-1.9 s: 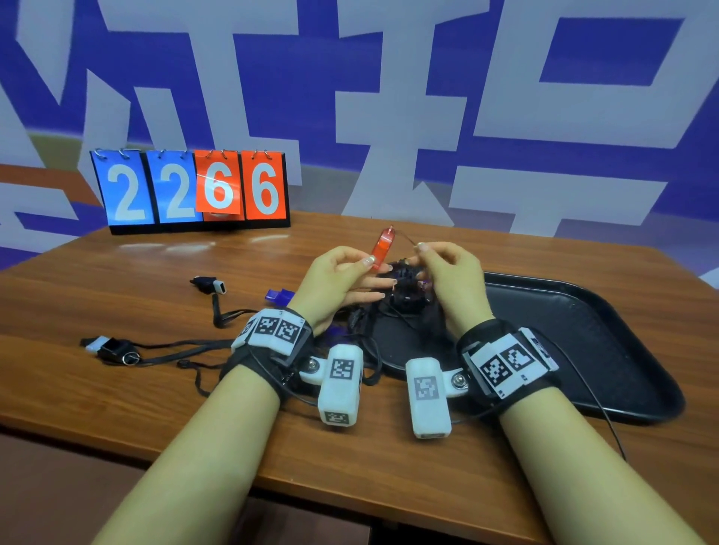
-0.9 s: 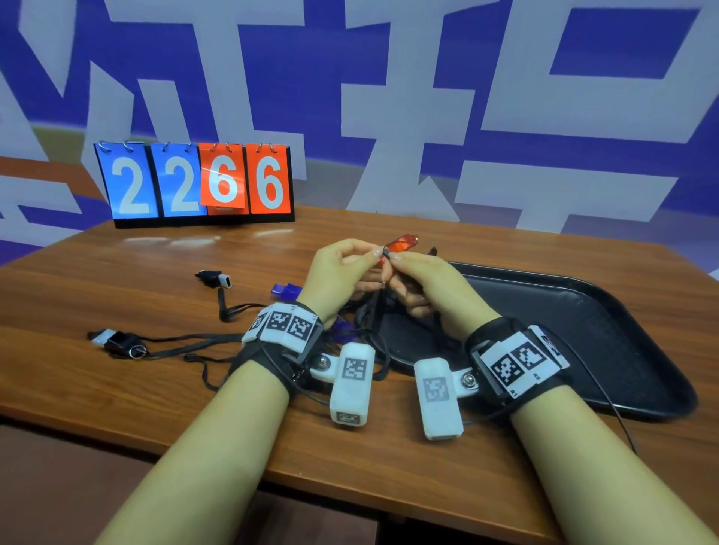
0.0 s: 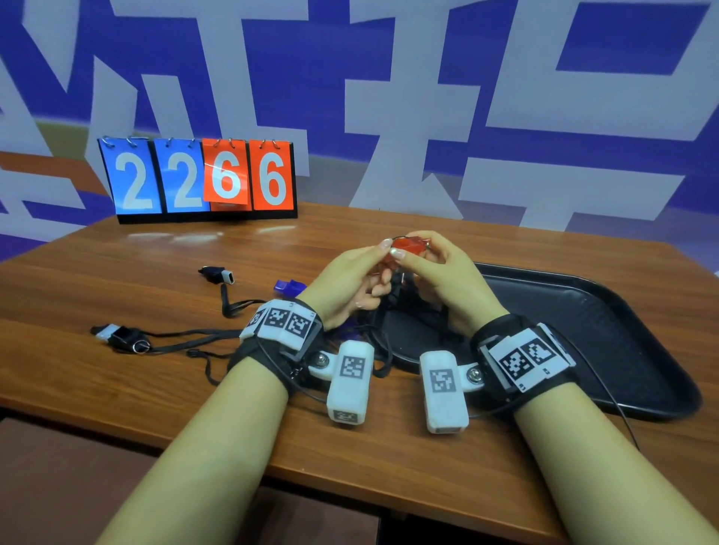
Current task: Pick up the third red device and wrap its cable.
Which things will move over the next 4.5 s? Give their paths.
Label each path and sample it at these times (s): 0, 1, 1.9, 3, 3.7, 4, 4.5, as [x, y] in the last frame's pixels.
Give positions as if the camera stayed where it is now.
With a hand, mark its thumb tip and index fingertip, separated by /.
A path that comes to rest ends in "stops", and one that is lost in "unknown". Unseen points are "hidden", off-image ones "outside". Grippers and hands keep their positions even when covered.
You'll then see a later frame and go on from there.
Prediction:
red whistle with black lanyard: [407, 247] [415, 278] [402, 247] [398, 245] [415, 265] [420, 280] [402, 255]
left hand: [388, 243]/[396, 262] [398, 260]/[389, 287] [378, 236]/[378, 260] [380, 237]/[381, 260] [390, 249]/[385, 274] [400, 263]/[393, 286] [386, 242]/[384, 269]
right hand: [394, 250]/[397, 241] [414, 243]/[409, 246] [401, 267]/[403, 269] [398, 259]/[394, 257] [414, 255]/[407, 255] [415, 249]/[410, 252] [409, 246]/[410, 247]

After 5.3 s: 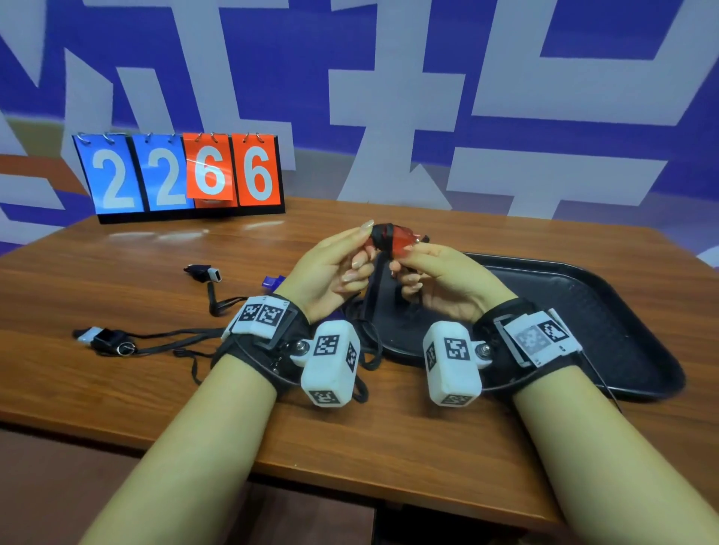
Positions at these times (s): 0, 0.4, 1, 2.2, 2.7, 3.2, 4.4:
red whistle with black lanyard: [393, 238] [408, 267] [384, 233] [384, 241] [386, 243] [378, 236] [376, 240]
left hand: [369, 228]/[369, 252] [386, 254]/[380, 276] [366, 229]/[369, 251] [378, 245]/[398, 239] [387, 252]/[400, 237] [380, 243]/[394, 234] [378, 253]/[382, 236]
right hand: [392, 255]/[392, 257] [405, 239]/[401, 245] [395, 232]/[400, 234] [403, 237]/[403, 233] [414, 228]/[404, 215] [407, 235]/[398, 228] [395, 239]/[392, 236]

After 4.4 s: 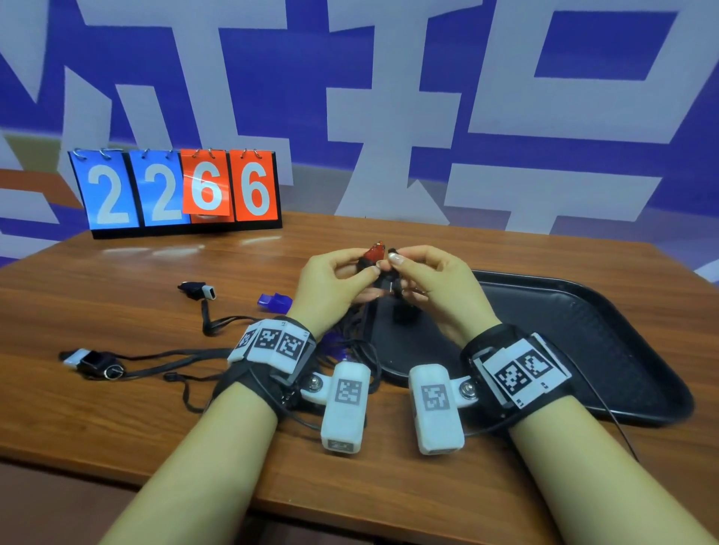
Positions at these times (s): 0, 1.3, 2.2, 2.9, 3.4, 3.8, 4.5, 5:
red whistle with black lanyard: [374, 258] [381, 277] [384, 280] [380, 278] [379, 266] [383, 267] [377, 264] [375, 264]
left hand: [376, 271]/[380, 253] [382, 285]/[385, 267] [381, 290]/[391, 268] [379, 290]/[383, 270] [379, 281]/[385, 263] [384, 283]/[390, 264] [381, 279]/[386, 262] [379, 278]/[383, 263]
right hand: [394, 257]/[390, 254] [399, 275]/[391, 284] [395, 280]/[383, 280] [396, 277]/[389, 283] [397, 262]/[395, 263] [399, 258]/[394, 263] [392, 263]/[391, 262] [394, 268]/[391, 263]

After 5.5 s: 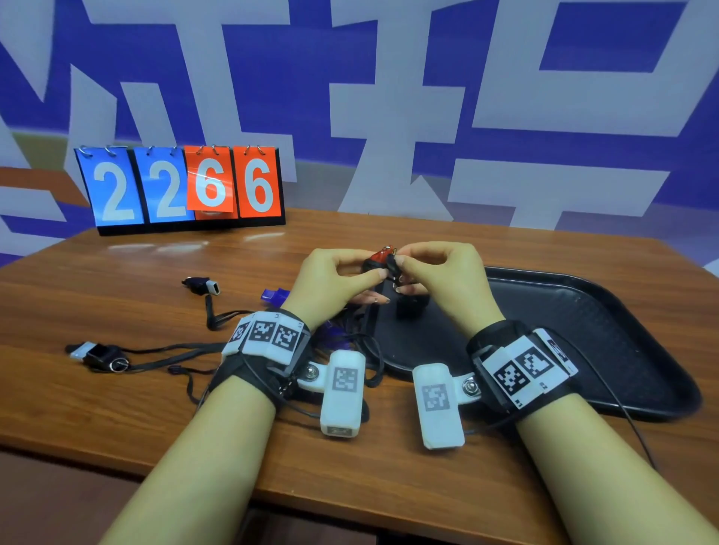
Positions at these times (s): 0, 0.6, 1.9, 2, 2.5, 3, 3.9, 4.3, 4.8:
red whistle with black lanyard: [380, 260] [375, 259] [373, 245] [370, 246] [374, 250] [383, 259] [387, 267] [388, 267] [387, 253]
left hand: [382, 276]/[388, 261] [379, 271]/[384, 256] [372, 245]/[383, 238] [370, 245]/[379, 239] [374, 257]/[377, 240] [382, 272]/[385, 251] [386, 279]/[386, 253] [386, 279]/[387, 254] [382, 257]/[382, 254]
right hand: [401, 260]/[395, 261] [391, 252]/[391, 258] [402, 247]/[396, 233] [401, 244]/[400, 226] [403, 243]/[400, 231] [394, 259]/[389, 250] [401, 271]/[408, 272] [400, 271]/[390, 268] [409, 247]/[404, 245]

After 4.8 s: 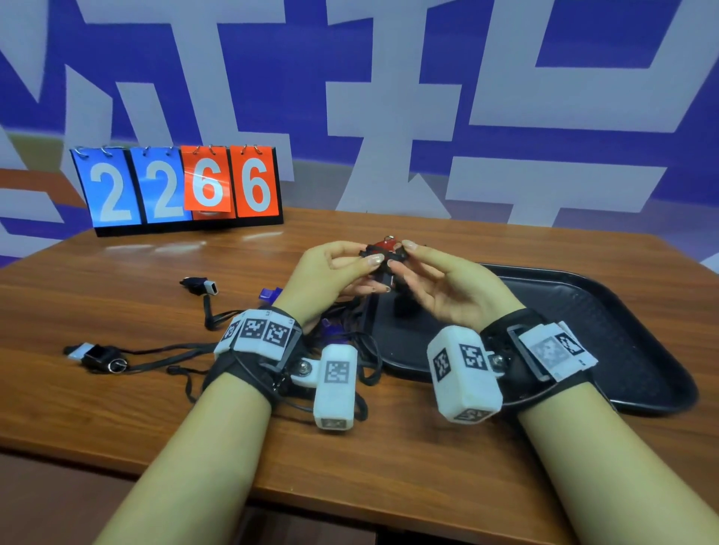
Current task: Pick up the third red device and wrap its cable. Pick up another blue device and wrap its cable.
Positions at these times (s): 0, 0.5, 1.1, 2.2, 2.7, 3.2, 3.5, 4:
red whistle with black lanyard: [384, 252] [381, 250] [404, 304] [411, 306] [410, 299] [406, 302] stops
left hand: [378, 256]/[379, 252] [363, 233]/[383, 255] [403, 304]/[394, 293] [404, 321]/[404, 307] [404, 310]/[405, 295] [399, 313]/[397, 292] [398, 312]/[396, 291] [365, 286]/[369, 277]
right hand: [406, 245]/[401, 243] [399, 262]/[397, 262] [395, 286]/[391, 279] [417, 320]/[418, 305] [418, 312]/[417, 295] [414, 315]/[416, 297] [413, 309]/[415, 290] [402, 289]/[399, 276]

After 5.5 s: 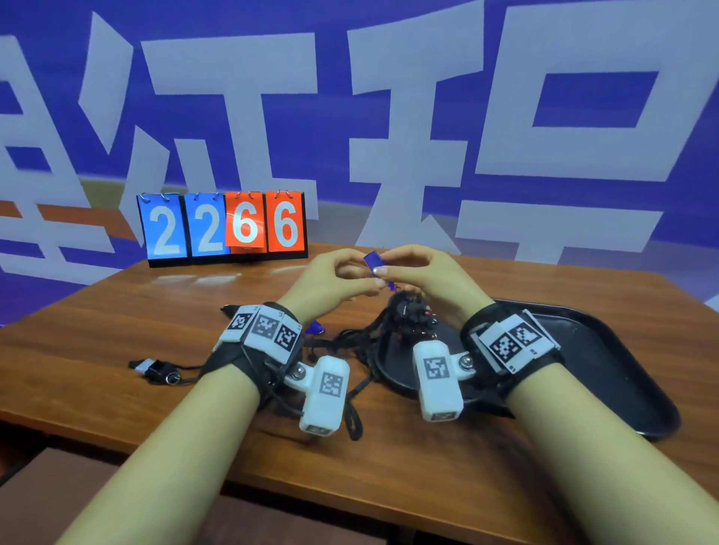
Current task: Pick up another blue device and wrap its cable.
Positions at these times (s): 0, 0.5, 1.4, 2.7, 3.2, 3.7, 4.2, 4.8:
blue whistle with black lanyard: [376, 265] [371, 249] [303, 262] [399, 268] [408, 273] [409, 280] [404, 276] [430, 308]
left hand: [381, 281]/[379, 264] [374, 249]/[377, 248] [307, 258]/[311, 258] [387, 275]/[407, 278] [391, 284]/[398, 285] [395, 276]/[402, 295] [388, 271]/[394, 299] [410, 290]/[400, 318]
right hand: [375, 272]/[381, 260] [398, 265]/[387, 289] [430, 268]/[436, 299] [409, 270]/[407, 271] [404, 285]/[404, 283] [403, 285]/[398, 283] [404, 285]/[392, 283] [415, 288]/[414, 293]

